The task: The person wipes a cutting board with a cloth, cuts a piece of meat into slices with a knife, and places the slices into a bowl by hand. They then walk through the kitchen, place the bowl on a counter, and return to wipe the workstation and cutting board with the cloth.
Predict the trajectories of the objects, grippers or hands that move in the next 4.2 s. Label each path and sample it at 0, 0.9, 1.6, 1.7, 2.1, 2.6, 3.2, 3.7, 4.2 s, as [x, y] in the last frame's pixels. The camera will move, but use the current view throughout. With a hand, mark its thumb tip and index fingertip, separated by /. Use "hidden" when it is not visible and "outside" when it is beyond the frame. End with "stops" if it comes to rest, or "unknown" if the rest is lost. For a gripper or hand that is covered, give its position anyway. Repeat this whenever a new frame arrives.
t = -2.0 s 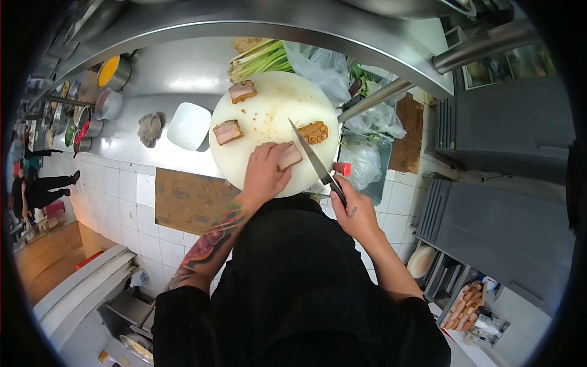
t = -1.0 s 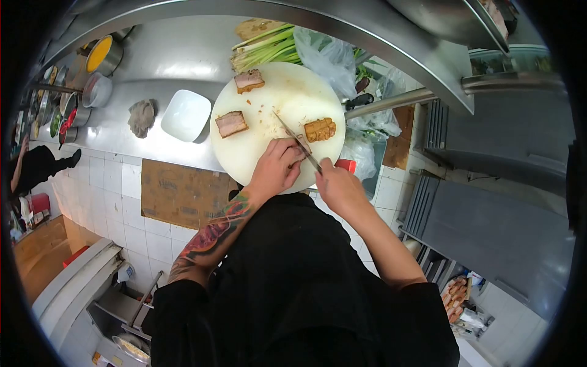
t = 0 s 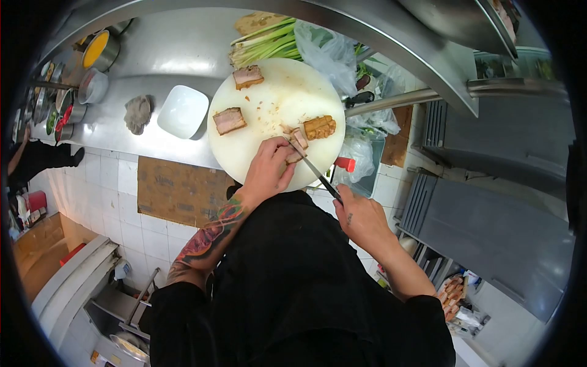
black-handled chef's knife: [316, 172] [314, 169] [307, 170] [295, 156] [331, 152] [346, 164] [267, 159] [257, 166] [255, 165]
pale block of roast pork belly: [295, 145] [294, 148] [294, 146] [294, 146] [298, 148] [308, 150] [280, 144] stops
pale block of roast pork belly: [229, 120] [229, 120] [229, 120] [229, 120] [229, 120] [229, 120] [235, 122] [238, 142] [239, 140]
left hand: [292, 163]/[291, 150] [285, 169]/[283, 155] [287, 164]/[286, 154] [288, 167]/[287, 157] [297, 165]/[294, 139] [309, 162]/[308, 121] [232, 135]/[233, 104] [238, 155]/[233, 134] [236, 151]/[234, 136]
right hand: [338, 200]/[344, 194] [335, 197]/[340, 191] [326, 193]/[333, 188] [313, 183]/[320, 179] [342, 178]/[347, 173] [357, 188]/[365, 189] [274, 183]/[282, 182] [270, 190]/[278, 188] [269, 190]/[276, 188]

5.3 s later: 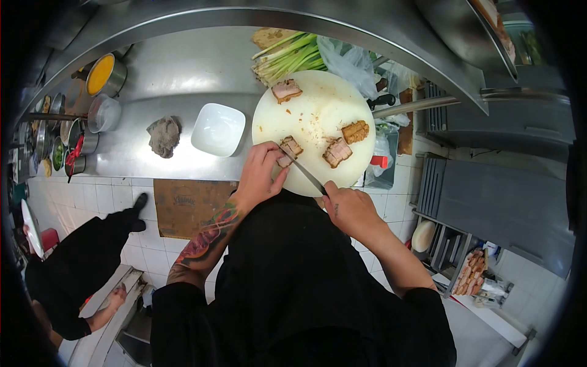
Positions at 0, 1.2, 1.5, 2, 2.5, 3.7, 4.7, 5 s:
black-handled chef's knife: [308, 175] [291, 165] [299, 157] [332, 150] [332, 139] [316, 108] [316, 120] [314, 119]
left hand: [285, 168]/[282, 152] [281, 168]/[279, 158] [284, 170]/[277, 151] [290, 162]/[280, 127] [291, 151]/[280, 114] [291, 102]/[289, 91] [285, 105]/[277, 83] [287, 105]/[281, 89]
right hand: [327, 196]/[333, 191] [314, 185]/[317, 183] [314, 179]/[322, 176] [343, 173]/[350, 176] [344, 157]/[350, 158] [333, 121]/[335, 122] [330, 132]/[338, 133] [327, 130]/[333, 131]

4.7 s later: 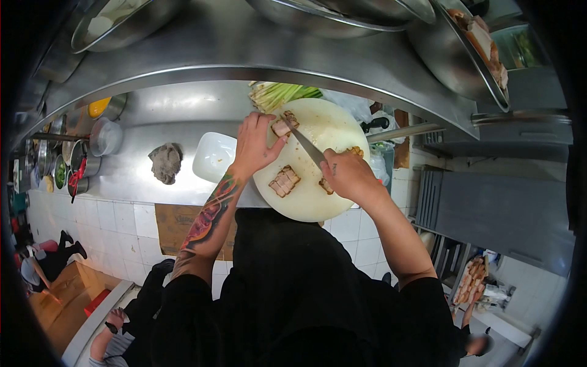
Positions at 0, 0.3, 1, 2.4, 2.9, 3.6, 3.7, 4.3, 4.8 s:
black-handled chef's knife: [312, 150] [310, 149] [302, 130] [317, 102] [328, 107] stops
golden crispy-skinned pork piece: [355, 152] [355, 152] [355, 152] [355, 152] [355, 152] [355, 152] [346, 163] [338, 180] [336, 178]
left hand: [282, 136]/[273, 114] [284, 135]/[277, 119] [280, 140]/[270, 120] [282, 141]/[271, 122] [323, 165]/[321, 140] [348, 161]/[346, 145] [342, 173]/[338, 156] [336, 194]/[321, 173] [331, 190]/[326, 171]
right hand: [324, 162]/[332, 162] [322, 161]/[328, 160] [314, 141]/[322, 142] [330, 119]/[327, 108] [366, 139]/[358, 130] [363, 154]/[359, 136] [357, 165]/[352, 146] [352, 181]/[345, 159] [344, 180]/[341, 164]

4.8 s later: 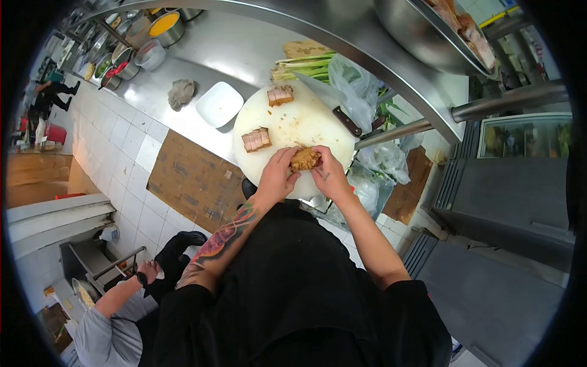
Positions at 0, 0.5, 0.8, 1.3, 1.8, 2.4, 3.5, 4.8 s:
golden crispy-skinned pork piece: [305, 159] [260, 138] [256, 138] [257, 138] [276, 95] [279, 88] [225, 103] [224, 102]
left hand: [296, 169]/[296, 144] [255, 151]/[253, 122] [252, 153]/[243, 122] [251, 151]/[240, 133] [269, 108]/[260, 88] [274, 103]/[263, 79] [217, 114]/[220, 97] [197, 108]/[195, 99]
right hand: [313, 167]/[315, 148] [271, 145]/[272, 123] [268, 146]/[266, 123] [269, 148]/[270, 127] [288, 104]/[292, 84] [293, 96]/[296, 72] [217, 113]/[238, 98] [276, 83]/[278, 83]

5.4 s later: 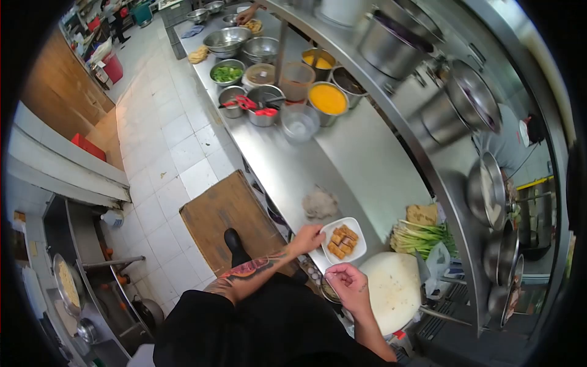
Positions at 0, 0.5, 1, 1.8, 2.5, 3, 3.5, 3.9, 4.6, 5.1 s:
golden crispy-skinned pork piece: [346, 236] [198, 167] [121, 119] [118, 55] [123, 31] [116, 22] [103, 28] [89, 38] [84, 45] [83, 45]
white square bowl: [343, 241] [192, 171] [120, 121] [117, 56] [123, 31] [116, 21] [104, 27] [90, 37] [84, 44] [84, 42]
left hand: [324, 232]/[323, 232] [178, 173]/[183, 171] [112, 135]/[115, 134] [109, 63]/[112, 64] [116, 37]/[118, 38] [111, 27]/[112, 28] [100, 33]/[101, 33] [89, 41]/[89, 42] [84, 47]/[85, 49] [115, 34]/[114, 37]
right hand: [327, 273]/[328, 269] [50, 146]/[52, 153] [170, 69]/[172, 69] [240, 25]/[245, 30] [205, 41]/[208, 46] [159, 32]/[161, 35] [160, 12]/[162, 11] [144, 11]/[146, 10] [146, 17]/[148, 17] [126, 19]/[126, 19]

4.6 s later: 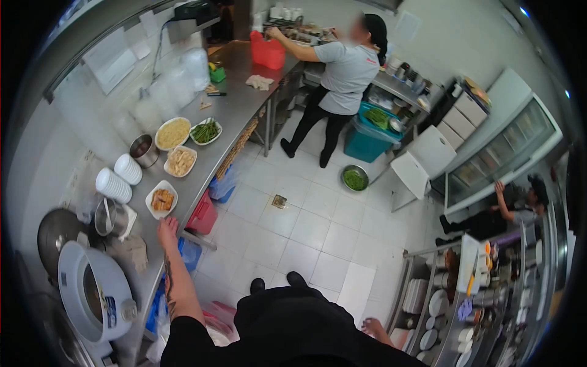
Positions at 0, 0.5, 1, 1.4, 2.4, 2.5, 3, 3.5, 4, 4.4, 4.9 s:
left hand: [159, 217]/[164, 216] [253, 361]/[247, 360] outside outside outside outside unknown
right hand: [360, 322]/[363, 316] [335, 216]/[335, 209] [291, 318]/[282, 309] [251, 355]/[244, 348] outside outside outside unknown

